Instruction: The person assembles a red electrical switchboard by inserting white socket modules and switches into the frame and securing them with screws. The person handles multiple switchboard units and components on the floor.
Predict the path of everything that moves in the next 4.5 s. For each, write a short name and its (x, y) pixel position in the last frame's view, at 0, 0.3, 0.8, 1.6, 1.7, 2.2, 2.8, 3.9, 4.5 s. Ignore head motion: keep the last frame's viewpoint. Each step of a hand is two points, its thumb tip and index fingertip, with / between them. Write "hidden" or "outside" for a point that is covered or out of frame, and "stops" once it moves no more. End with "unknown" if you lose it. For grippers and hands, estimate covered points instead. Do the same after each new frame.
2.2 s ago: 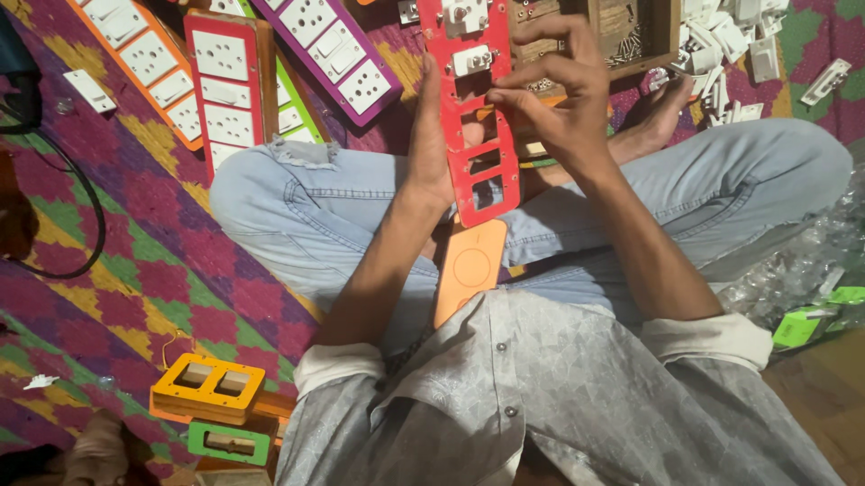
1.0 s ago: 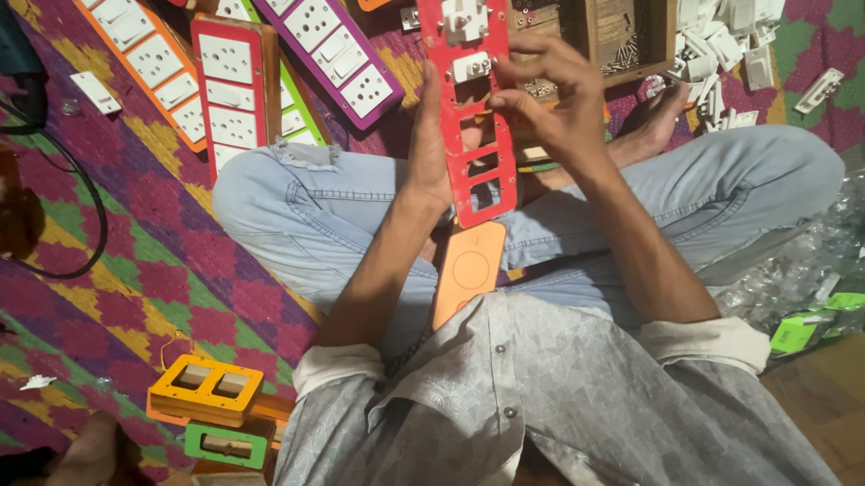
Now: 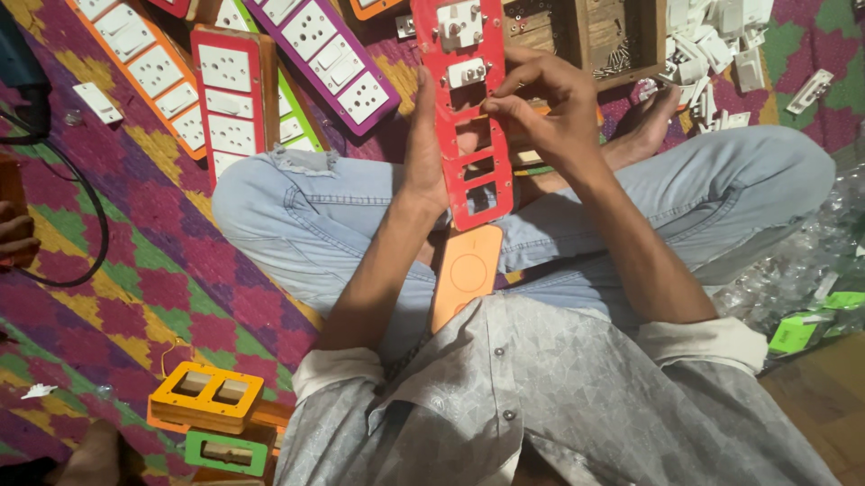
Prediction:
red switchboard faceplate: (466, 107) (464, 107) (463, 105) (488, 69) (497, 75) (501, 91) (477, 67) (405, 36) (432, 39)
left hand: (418, 77)/(474, 60) (414, 75)/(477, 62) (413, 72)/(482, 66) (438, 78)/(432, 50) (458, 87)/(437, 52) (471, 84)/(456, 62) (434, 69)/(408, 46) (385, 62)/(348, 30) (396, 63)/(361, 26)
right hand: (491, 97)/(499, 74) (493, 95)/(493, 71) (493, 98)/(498, 65) (515, 82)/(513, 25) (529, 76)/(520, 23) (528, 83)/(518, 50) (585, 27)/(602, 9) (476, 67)/(460, 46) (476, 60)/(493, 32)

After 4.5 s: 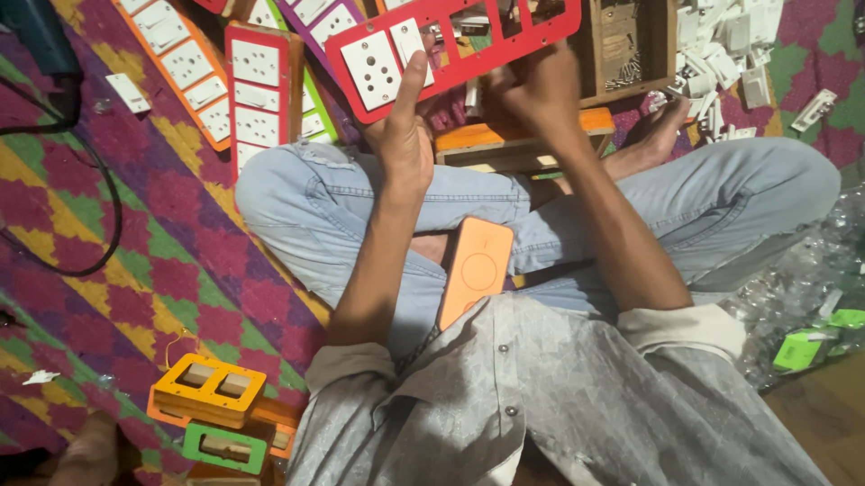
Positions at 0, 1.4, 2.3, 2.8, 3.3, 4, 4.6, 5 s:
red switchboard faceplate: (454, 43) (537, 93) (483, 86) (489, 92) (500, 95) (502, 101) (505, 103) (508, 107)
white switch module: hidden (526, 94) (466, 83) (476, 91) (487, 94) (490, 102) (500, 103) (500, 107)
left hand: (419, 64)/(387, 29) (503, 107)/(492, 81) (464, 91)/(438, 60) (474, 98)/(450, 68) (484, 103)/(462, 74) (486, 108)/(465, 78) (504, 113)/(489, 90) (503, 117)/(492, 95)
right hand: (493, 68)/(510, 42) (519, 97)/(552, 61) (584, 59)/(591, 51) (557, 93)/(568, 84) (554, 94)/(568, 84) (553, 72)/(558, 67) (524, 102)/(530, 90) (518, 103)/(523, 89)

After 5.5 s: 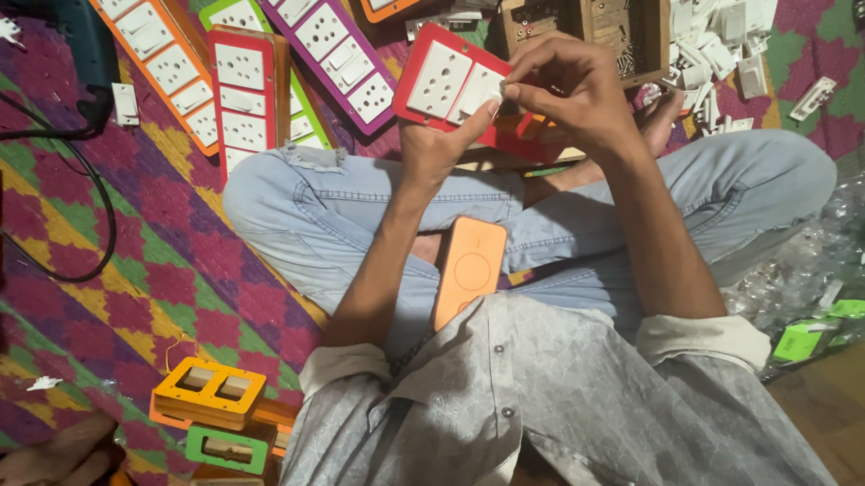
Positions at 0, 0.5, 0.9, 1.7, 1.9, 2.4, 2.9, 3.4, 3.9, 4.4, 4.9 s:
red switchboard faceplate: (495, 97) (491, 100) (486, 98) (481, 94) (483, 94) (486, 101) (484, 100) (479, 99) (478, 101) (476, 106) (467, 111)
white switch module: (488, 97) (484, 99) (478, 98) (474, 92) (477, 93) (481, 98) (481, 98) (475, 98) (475, 99) (470, 105) (466, 113)
small metal screw: (503, 85) (498, 83) (494, 85) (491, 75) (493, 77) (499, 87) (499, 85) (493, 83) (492, 82) (490, 96) hidden
left hand: (491, 108)/(480, 83) (490, 108)/(478, 87) (485, 105)/(470, 84) (486, 97)/(469, 76) (487, 98)/(471, 75) (489, 106)/(480, 85) (490, 105)/(480, 82) (487, 103)/(472, 80) (487, 106)/(476, 86) (482, 110)/(470, 89) (469, 95)/(458, 79)
right hand: (510, 94)/(515, 82) (504, 92)/(507, 79) (501, 94)/(504, 84) (500, 87)/(498, 78) (503, 88)/(500, 78) (511, 95)/(510, 76) (510, 94)/(508, 75) (506, 94)/(502, 78) (501, 94)/(499, 82) (500, 103)/(498, 91) (492, 113)/(492, 105)

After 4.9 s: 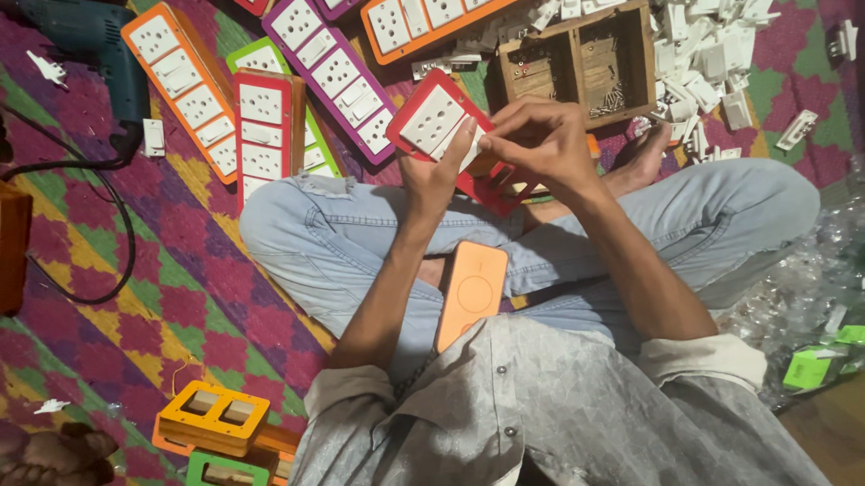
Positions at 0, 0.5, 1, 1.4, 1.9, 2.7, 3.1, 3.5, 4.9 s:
red switchboard faceplate: (468, 143) (463, 145) (459, 147) (459, 147) (458, 151) (462, 147) (464, 144) (518, 80) (563, 143)
white switch module: (466, 144) (463, 145) (461, 147) (460, 146) (458, 149) (460, 144) (459, 137) (500, 71) (519, 152)
left hand: (469, 128)/(459, 114) (463, 122)/(452, 112) (460, 122)/(446, 109) (459, 119)/(443, 107) (455, 122)/(444, 110) (450, 121)/(432, 104) (437, 110)/(418, 90) (442, 112)/(405, 91) (526, 194)/(514, 130)
right hand: (490, 144)/(491, 137) (485, 149)/(489, 145) (481, 149)/(486, 143) (480, 145)/(484, 138) (481, 147)/(484, 141) (478, 135)/(477, 148) (487, 129)/(484, 138) (578, 68)/(570, 84) (666, 77)/(636, 106)

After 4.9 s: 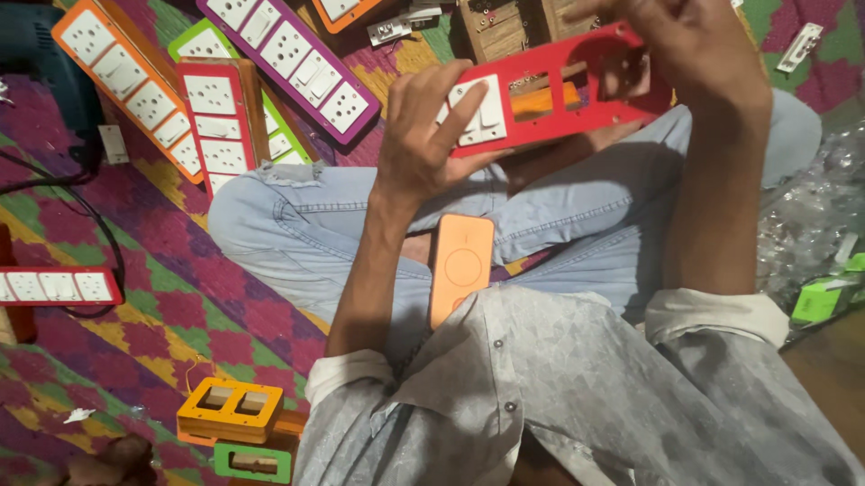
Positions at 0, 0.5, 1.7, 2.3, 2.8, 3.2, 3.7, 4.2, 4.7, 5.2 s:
red switchboard faceplate: (538, 92) (366, 58) (426, 48) stops
white switch module: (491, 108) (377, 61) (431, 62) stops
left hand: (505, 153)/(481, 84) (351, 87)/(375, 37) (390, 67)/(439, 47) (395, 70)/(437, 51) (389, 70)/(438, 50) (392, 69)/(442, 52) (396, 72)/(432, 46) (398, 72)/(440, 50) (393, 72)/(438, 50) (391, 75)/(437, 52)
right hand: outside/(615, 39) (532, 55)/(524, 47) (472, 64)/(474, 52) (459, 64)/(463, 51) (472, 62)/(471, 53) (467, 68)/(466, 55) (463, 65)/(464, 53) stops

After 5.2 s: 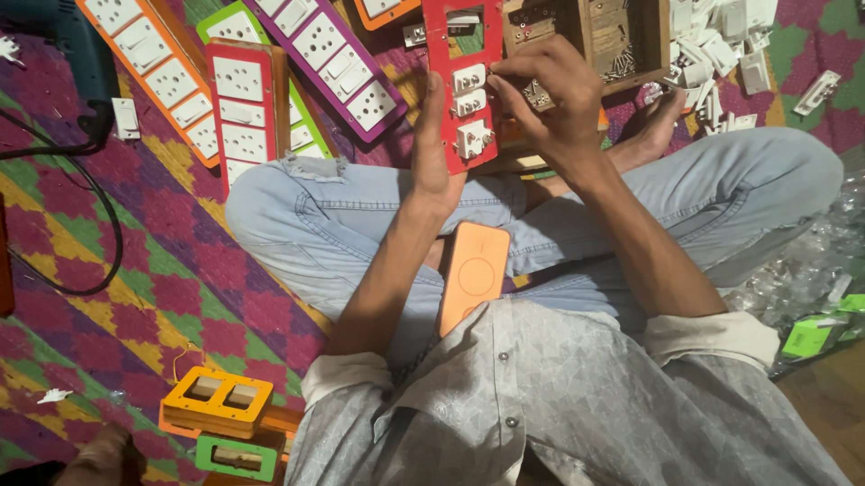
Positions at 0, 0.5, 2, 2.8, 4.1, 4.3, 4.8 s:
red switchboard faceplate: (465, 58) (478, 62) (454, 59) (453, 59) (487, 54) (460, 79) (350, 73)
white switch module: (469, 78) (479, 82) (458, 77) (457, 78) (489, 73) (466, 101) (365, 81)
left hand: (428, 81)/(473, 63) (436, 88)/(480, 69) (410, 90)/(456, 64) (407, 83)/(448, 60) (475, 95)/(464, 59) (471, 96)/(469, 65) (365, 72)/(356, 49)
right hand: (495, 79)/(499, 63) (493, 77)/(514, 60) (489, 96)/(497, 75) (488, 95)/(492, 74) (510, 77)/(504, 41) (496, 94)/(494, 56) (537, 74)/(523, 59)

